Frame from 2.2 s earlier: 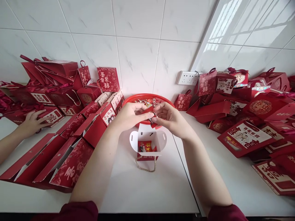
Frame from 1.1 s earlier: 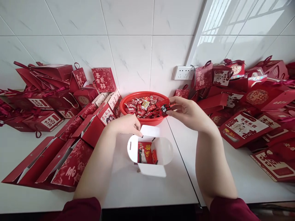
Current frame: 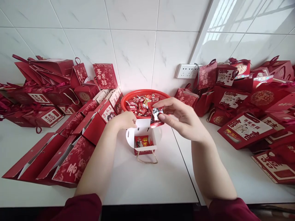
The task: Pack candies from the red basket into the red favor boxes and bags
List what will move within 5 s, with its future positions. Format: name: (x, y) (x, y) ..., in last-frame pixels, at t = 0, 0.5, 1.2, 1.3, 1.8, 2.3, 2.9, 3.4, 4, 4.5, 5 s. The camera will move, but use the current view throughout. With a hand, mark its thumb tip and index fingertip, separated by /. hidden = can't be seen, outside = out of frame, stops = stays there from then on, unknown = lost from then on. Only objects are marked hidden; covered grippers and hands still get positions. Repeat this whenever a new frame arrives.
small red box with gold rope handle: (145, 143) (144, 143) (144, 142) (145, 142) (145, 141) (146, 141) (149, 140) (147, 140) (145, 139) (147, 142) (150, 139)
red and black wrapped candy: (156, 117) (145, 142) hidden hidden hidden hidden hidden hidden hidden hidden hidden
left hand: (135, 127)/(132, 128) (139, 124)/(140, 124) (140, 131)/(145, 119) (140, 132)/(145, 120) (141, 131)/(143, 125) (145, 145)/(142, 136) (154, 147)/(149, 134) (141, 130)/(142, 126) (141, 136)/(144, 129) (134, 129)/(143, 127) (149, 135)/(145, 134)
right hand: (161, 116)/(153, 107) (165, 120)/(160, 124) (156, 139)/(151, 135) (155, 143)/(148, 137) (149, 144)/(152, 142) (153, 141)/(158, 135) (163, 131)/(162, 127) (157, 135)/(151, 139) (150, 141)/(148, 143) (155, 134)/(159, 136) (156, 139)/(162, 134)

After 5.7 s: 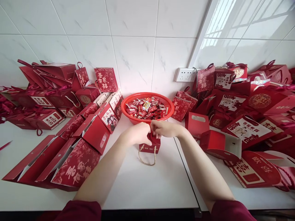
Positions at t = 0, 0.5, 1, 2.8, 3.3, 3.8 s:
left hand: (150, 144)/(146, 140) (150, 149)/(157, 132) (148, 139)/(154, 122) unknown
right hand: (157, 133)/(153, 131) (161, 130)/(160, 136) (172, 126)/(169, 125) (165, 127)/(165, 128) (166, 126)/(166, 126) (177, 122)/(176, 121)

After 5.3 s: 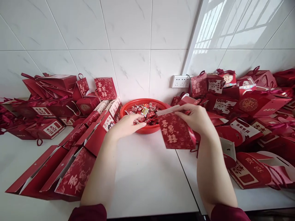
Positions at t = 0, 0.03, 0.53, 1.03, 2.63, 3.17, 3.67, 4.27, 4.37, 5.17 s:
red floral favor bag: (176, 130) (172, 132) (157, 145) (153, 144) (148, 147) (144, 143) (145, 144) (147, 146) stops
white and yellow candy packet: (145, 112) (145, 112) (145, 112) (145, 112) (145, 112) (147, 108) (153, 113) hidden hidden hidden
left hand: (146, 124)/(145, 117) (148, 123)/(147, 115) (152, 133)/(144, 139) (145, 153)/(150, 139) (150, 131)/(151, 132) (142, 128)/(143, 134) unknown
right hand: (178, 113)/(173, 111) (175, 115)/(169, 113) (157, 132)/(163, 138) (161, 152)/(154, 137) (145, 100)/(139, 100) (147, 112)/(144, 110) (155, 117)/(151, 110) (156, 119)/(154, 122) (158, 114)/(155, 115) (151, 117)/(150, 115)

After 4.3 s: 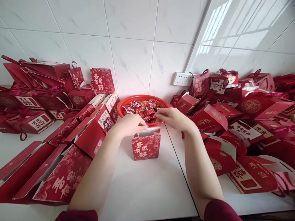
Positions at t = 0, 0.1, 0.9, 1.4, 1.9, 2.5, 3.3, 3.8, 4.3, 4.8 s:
red floral favor bag: (146, 145) (147, 147) (147, 146) (148, 146) (149, 145) (148, 144) (148, 139) (139, 148) (140, 146) (143, 141)
red and white candy packet: hidden hidden (157, 109) (164, 156) (159, 143) (154, 132) hidden hidden hidden hidden
left hand: (146, 129)/(147, 133) (147, 130)/(148, 134) (147, 128)/(144, 134) (146, 138)/(146, 136) (145, 142)/(143, 141) (147, 133)/(139, 136) (148, 130)/(138, 144) (139, 130)/(126, 130) (140, 130)/(127, 130) (141, 127)/(130, 126)
right hand: (158, 116)/(155, 120) (159, 111)/(156, 113) (153, 113)/(151, 112) (168, 159)/(159, 159) (163, 153)/(155, 153) (159, 136)/(155, 132) (158, 142)/(163, 139) (182, 113)/(180, 114) (155, 120)/(148, 119) (154, 112)/(151, 113)

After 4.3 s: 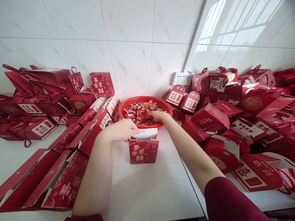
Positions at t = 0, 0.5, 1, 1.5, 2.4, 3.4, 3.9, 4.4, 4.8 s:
red floral favor bag: (143, 149) (147, 143) (149, 142) (149, 143) (149, 142) hidden hidden hidden (100, 88)
small red wrapped candy: hidden (152, 113) (153, 118) (162, 126) hidden hidden hidden hidden hidden
left hand: (142, 133)/(130, 134) (144, 130)/(132, 130) (148, 128)/(139, 131) (147, 127)/(138, 131) (141, 131)/(138, 135) unknown
right hand: (156, 121)/(149, 120) (155, 113)/(153, 114) (163, 119)/(158, 118) (158, 132)/(153, 126) (152, 131)/(159, 138) (169, 112)/(165, 112) (168, 112)/(165, 114) (169, 115)/(167, 118) (173, 118)/(172, 119)

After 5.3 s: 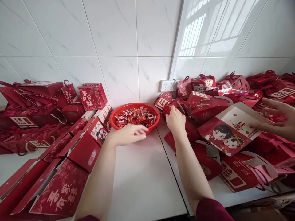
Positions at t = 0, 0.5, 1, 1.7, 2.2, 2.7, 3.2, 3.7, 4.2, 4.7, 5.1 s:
red box with rounded flaps and red cord: (174, 109) (156, 108) (143, 158) (139, 164) (138, 156) (139, 156) (137, 161) (138, 160) (137, 161) (137, 159) (137, 156)
left hand: (147, 135)/(150, 129) (132, 132)/(135, 128) (125, 126)/(125, 129) (136, 140)/(135, 144) (137, 167)/(142, 140) (138, 177)/(141, 143) (138, 179)/(137, 144) (140, 169)/(133, 141) (140, 171)/(134, 143) (138, 164)/(131, 141) (124, 152)/(129, 143)
right hand: (169, 115)/(170, 109) (169, 108)/(163, 107) (146, 134)/(139, 140) (139, 151)/(147, 158) (142, 163)/(135, 143) (144, 166)/(132, 141) (144, 170)/(136, 150) (137, 155)/(135, 148) (133, 151)/(134, 152) (144, 151)/(151, 155) (147, 152)/(150, 158)

